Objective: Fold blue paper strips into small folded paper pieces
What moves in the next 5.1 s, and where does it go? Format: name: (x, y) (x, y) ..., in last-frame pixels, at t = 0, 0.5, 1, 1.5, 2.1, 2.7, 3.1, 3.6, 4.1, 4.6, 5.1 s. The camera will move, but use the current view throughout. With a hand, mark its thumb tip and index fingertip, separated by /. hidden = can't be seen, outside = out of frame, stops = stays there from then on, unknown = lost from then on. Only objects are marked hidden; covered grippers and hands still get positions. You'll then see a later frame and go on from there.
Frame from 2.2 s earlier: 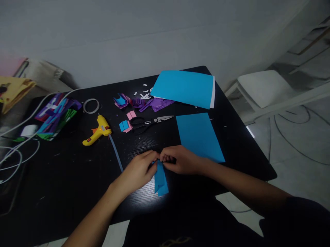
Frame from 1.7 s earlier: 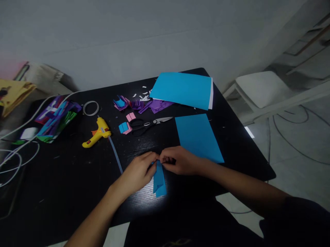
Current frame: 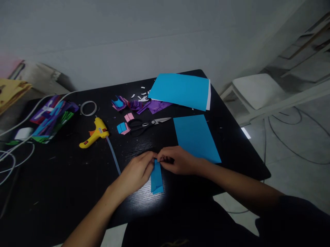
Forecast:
folded blue paper strip: (157, 177) (158, 178) (158, 178) (156, 177) (155, 172) (158, 167) (159, 166) (161, 165) (164, 163) (161, 157) (164, 160)
left hand: (152, 161)/(161, 161) (153, 160)/(159, 159) (153, 159)/(160, 157) (153, 157)/(159, 154) (151, 155)/(156, 151) (153, 156)/(154, 162) (152, 154)/(153, 161) (154, 157)/(157, 160) (155, 157)/(156, 164) (155, 157)/(156, 159) (155, 157)/(156, 161)
right hand: (161, 163)/(157, 164) (160, 162)/(154, 160) (158, 169)/(155, 163) (157, 166)/(155, 160) (159, 161)/(155, 156) (161, 155)/(157, 154) (164, 161)/(155, 157) (158, 167)/(155, 152) (162, 161)/(153, 150) (160, 160)/(152, 148) (160, 153)/(157, 152)

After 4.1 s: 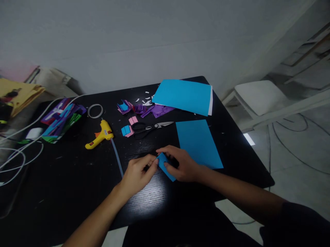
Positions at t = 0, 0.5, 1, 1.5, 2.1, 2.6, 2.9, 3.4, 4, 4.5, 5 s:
folded blue paper strip: (166, 167) (164, 160) (166, 164) (157, 171) (160, 174) (159, 175) (159, 176) stops
left hand: (157, 160)/(158, 167) (157, 160)/(158, 162) (158, 160)/(158, 164) (157, 159)/(159, 159) (157, 162)/(160, 159) (158, 162)/(161, 158) (157, 162)/(161, 159) stops
right hand: (165, 164)/(156, 153) (162, 163)/(154, 151) (162, 156)/(159, 155) (160, 159)/(160, 157) (160, 159)/(161, 158) (161, 159)/(161, 158) (161, 159)/(162, 156) (163, 160)/(161, 159) (164, 166)/(157, 164) stops

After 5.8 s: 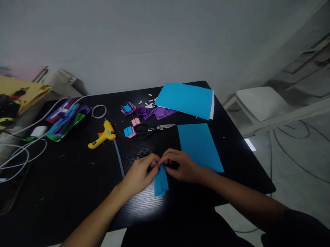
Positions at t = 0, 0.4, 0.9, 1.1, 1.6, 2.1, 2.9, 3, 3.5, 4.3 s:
folded blue paper strip: (161, 180) (161, 182) (162, 182) (162, 183) (164, 182) (167, 182) (167, 181) (167, 182) (170, 180) (170, 178)

